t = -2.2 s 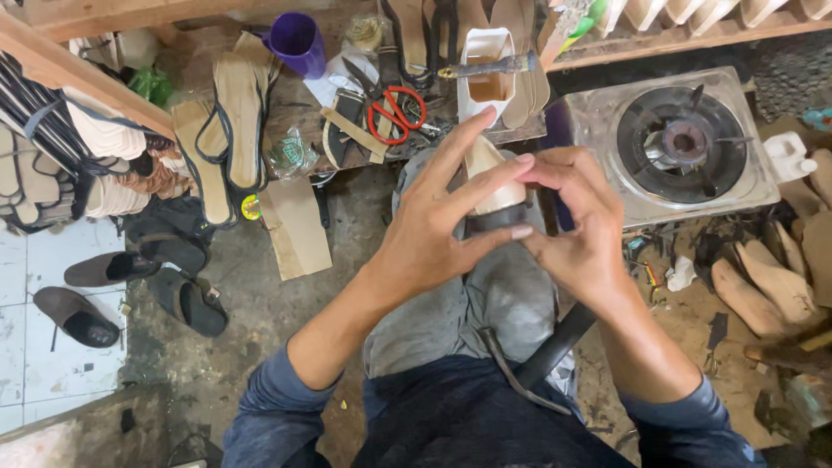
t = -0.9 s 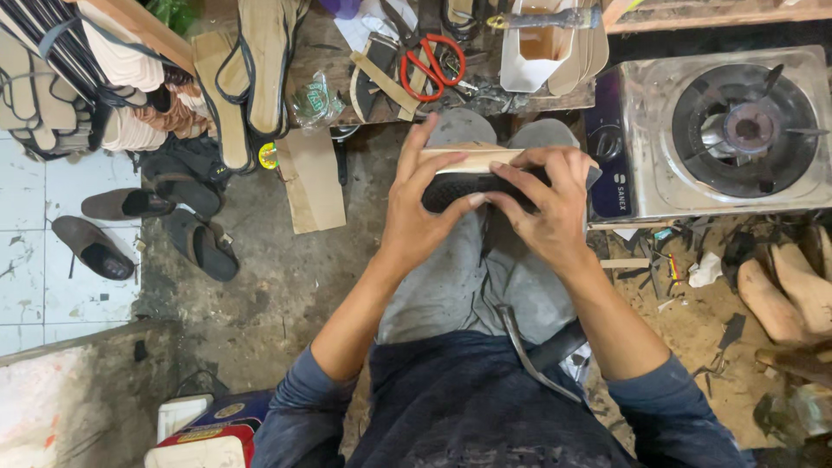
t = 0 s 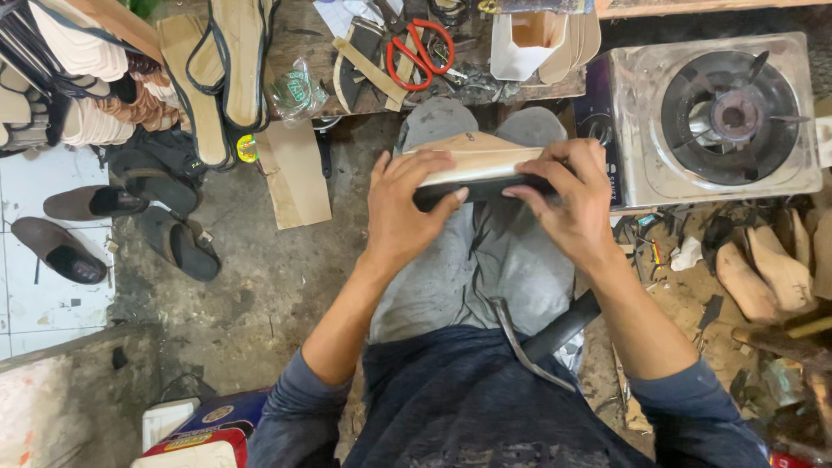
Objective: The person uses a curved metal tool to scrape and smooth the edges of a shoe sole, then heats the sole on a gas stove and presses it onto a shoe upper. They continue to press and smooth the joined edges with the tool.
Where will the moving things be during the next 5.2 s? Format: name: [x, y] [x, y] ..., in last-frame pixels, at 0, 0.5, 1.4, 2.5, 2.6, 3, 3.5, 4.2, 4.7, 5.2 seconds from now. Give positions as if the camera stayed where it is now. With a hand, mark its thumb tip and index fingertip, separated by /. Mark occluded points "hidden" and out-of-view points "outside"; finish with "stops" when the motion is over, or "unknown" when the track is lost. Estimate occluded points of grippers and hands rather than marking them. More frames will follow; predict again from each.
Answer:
cream shoe with black sole on a wooden last: [484, 165] [493, 163] [480, 174] [481, 183] [480, 185] [480, 184] [492, 169] [476, 174] [483, 181] [486, 181]
left hand: [463, 193]/[454, 162] [485, 195]/[479, 162] [518, 195]/[521, 158] [533, 203]/[536, 168] [538, 208]/[540, 168] [544, 203]/[545, 168] [545, 188]/[548, 139] [475, 214]/[465, 155] [471, 218]/[470, 177] [471, 228]/[464, 176]
right hand: [505, 195]/[522, 165] [511, 197]/[527, 186] [542, 201]/[565, 178] [542, 204]/[552, 169] [546, 206]/[553, 171] [552, 200]/[555, 173] [549, 181]/[570, 127] [480, 206]/[495, 181] [479, 215]/[493, 200] [478, 220]/[491, 200]

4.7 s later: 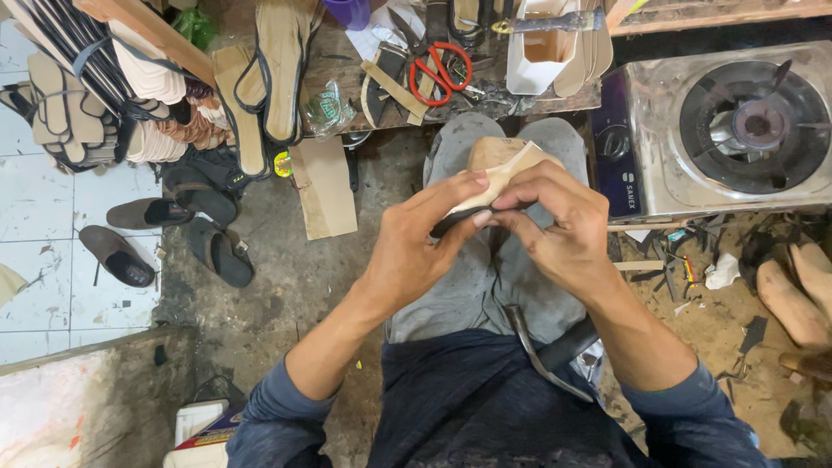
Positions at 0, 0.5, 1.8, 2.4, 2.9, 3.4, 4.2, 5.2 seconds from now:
left hand: [482, 218]/[480, 179] [483, 228]/[476, 179] [469, 214]/[463, 170] [487, 206]/[477, 167] [493, 208]/[493, 173] [518, 212]/[506, 196] [507, 213]/[506, 187] [503, 209]/[491, 164]
right hand: [491, 217]/[504, 201] [492, 223]/[503, 202] [503, 218]/[508, 191] [502, 206]/[514, 197] [538, 212]/[549, 165] [556, 209]/[567, 183] [544, 211]/[548, 164] [521, 212]/[523, 167]

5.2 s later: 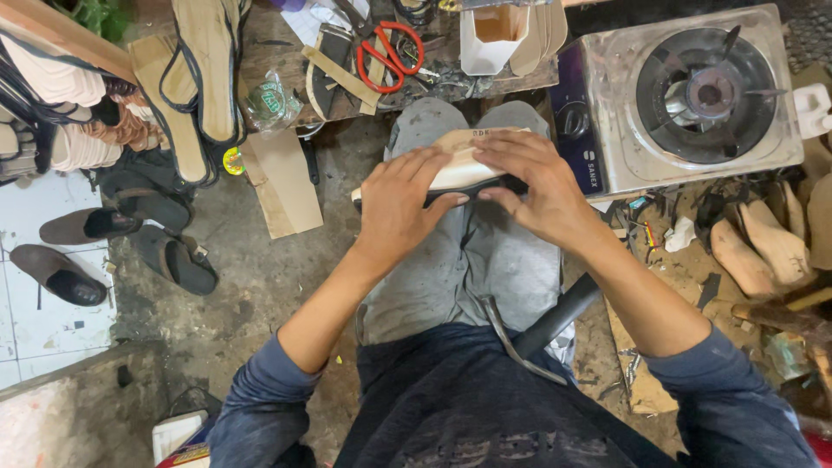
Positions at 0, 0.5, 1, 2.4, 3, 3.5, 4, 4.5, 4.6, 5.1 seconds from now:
cream shoe with black sole on a wooden last: [459, 168] [455, 168] [456, 167] [426, 178] [460, 216] [467, 264] [465, 263] [465, 253] stops
cobbler's hammer with curved metal head and black handle: [530, 342] [530, 342] [530, 342] [530, 342] [544, 339] [570, 273] [559, 252] [558, 228] [558, 219] [552, 190]
left hand: [464, 200]/[447, 153] [452, 204]/[449, 159] [459, 204]/[450, 155] [306, 138]/[362, 95] [413, 132]/[478, 130] [488, 170]/[509, 186] [475, 157]/[502, 197] [469, 147]/[502, 191] [470, 146]/[503, 191] [474, 152]/[504, 195]
right hand: [483, 201]/[481, 154] [470, 199]/[471, 154] [474, 199]/[474, 150] [485, 235]/[467, 188] [553, 354]/[529, 328] [557, 265]/[545, 244] [530, 252]/[522, 235] [536, 225]/[525, 220] [538, 216]/[525, 212] [526, 185]/[518, 180]

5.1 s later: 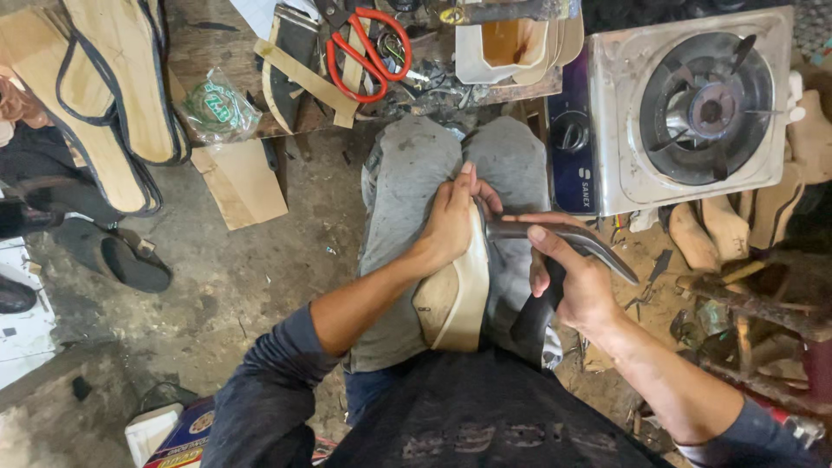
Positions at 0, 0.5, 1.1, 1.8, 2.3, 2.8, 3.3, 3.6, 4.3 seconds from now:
cream shoe with black sole on a wooden last: [456, 277] [456, 278] [536, 290] [521, 293] [513, 303] [505, 313] [493, 305] [459, 276] [478, 251]
cobbler's hammer with curved metal head and black handle: [559, 251] [566, 227] [644, 321] [674, 436] [655, 436] [632, 443] [664, 418] [568, 411] [614, 418]
left hand: [464, 165]/[493, 209] [468, 165]/[494, 202] [570, 245]/[624, 214] [611, 267]/[626, 269] [602, 296]/[612, 297] [591, 317]/[600, 317] [555, 308]/[584, 294] [463, 285]/[420, 235] [495, 277]/[479, 249]
right hand: [528, 231]/[516, 217] [518, 223]/[511, 207] [652, 296]/[638, 255] [609, 375]/[615, 350] [606, 385]/[609, 357] [608, 395]/[607, 367] [597, 375]/[595, 344] [551, 384]/[545, 352] [562, 389]/[559, 364]

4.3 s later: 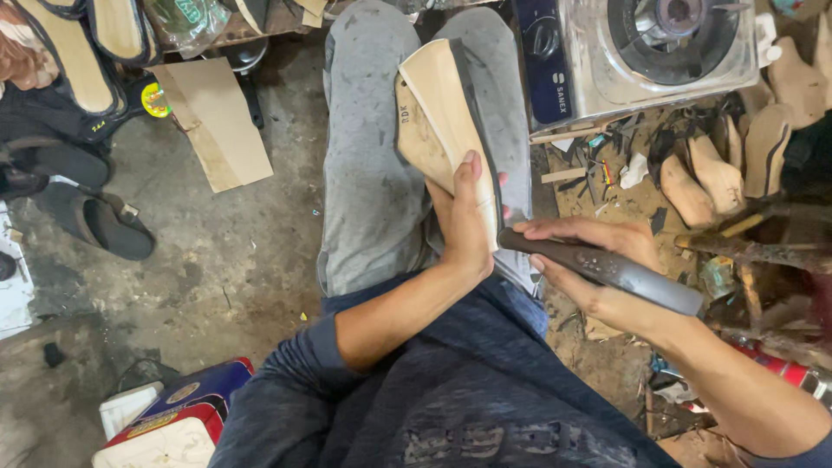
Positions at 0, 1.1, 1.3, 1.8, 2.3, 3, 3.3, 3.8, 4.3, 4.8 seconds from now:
cream shoe with black sole on a wooden last: [451, 140] [452, 143] [449, 144] [452, 146] [452, 148] [451, 192] [436, 196] [443, 190] [442, 178] [443, 177]
cobbler's hammer with curved metal head and black handle: [595, 265] [585, 222] [575, 222] [570, 202] [559, 138] [541, 175] [541, 188] [544, 177] [544, 150] [554, 99]
left hand: [468, 156]/[454, 148] [472, 182]/[453, 157] [470, 183]/[453, 157] [473, 189]/[453, 164] [472, 188]/[454, 163] [447, 194]/[426, 157] [439, 125]/[438, 117] [448, 120]/[449, 113] [455, 124]/[452, 115] [454, 128]/[452, 116]
right hand: [543, 261]/[538, 235] [537, 222]/[535, 208] [533, 216]/[529, 206] [536, 193]/[534, 189] [522, 134]/[519, 130] [531, 161]/[511, 151] [534, 180]/[516, 170] [512, 175]/[508, 163] [522, 149]/[514, 139] [513, 111]/[508, 104]

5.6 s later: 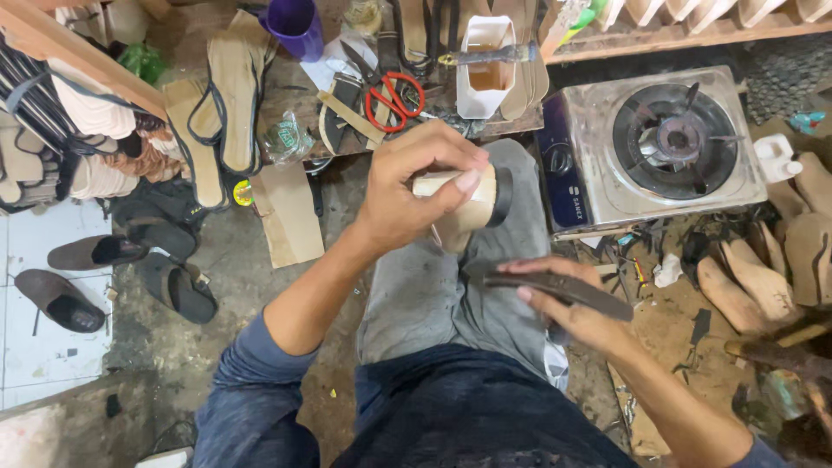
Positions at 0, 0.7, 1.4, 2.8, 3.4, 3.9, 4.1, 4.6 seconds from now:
cream shoe with black sole on a wooden last: [462, 205] [486, 175] [506, 131] [455, 283] [459, 279] [459, 274] [459, 280] [454, 274]
cobbler's hammer with curved metal head and black handle: [559, 289] [542, 429] [542, 429] [573, 331] [556, 265] [554, 250] [538, 281] [565, 213]
left hand: [470, 181]/[471, 171] [453, 224]/[454, 132] [453, 173]/[456, 126] [475, 223]/[484, 221] [486, 233]/[493, 230] [480, 226]/[489, 223] [477, 232]/[487, 230] [474, 221]/[482, 223]
right hand: [522, 296]/[514, 272] [502, 169]/[516, 136] [562, 101]/[557, 82] [537, 340]/[547, 323] [532, 256]/[524, 248] [529, 236]/[521, 230] [533, 258]/[522, 251] [527, 218]/[519, 215]

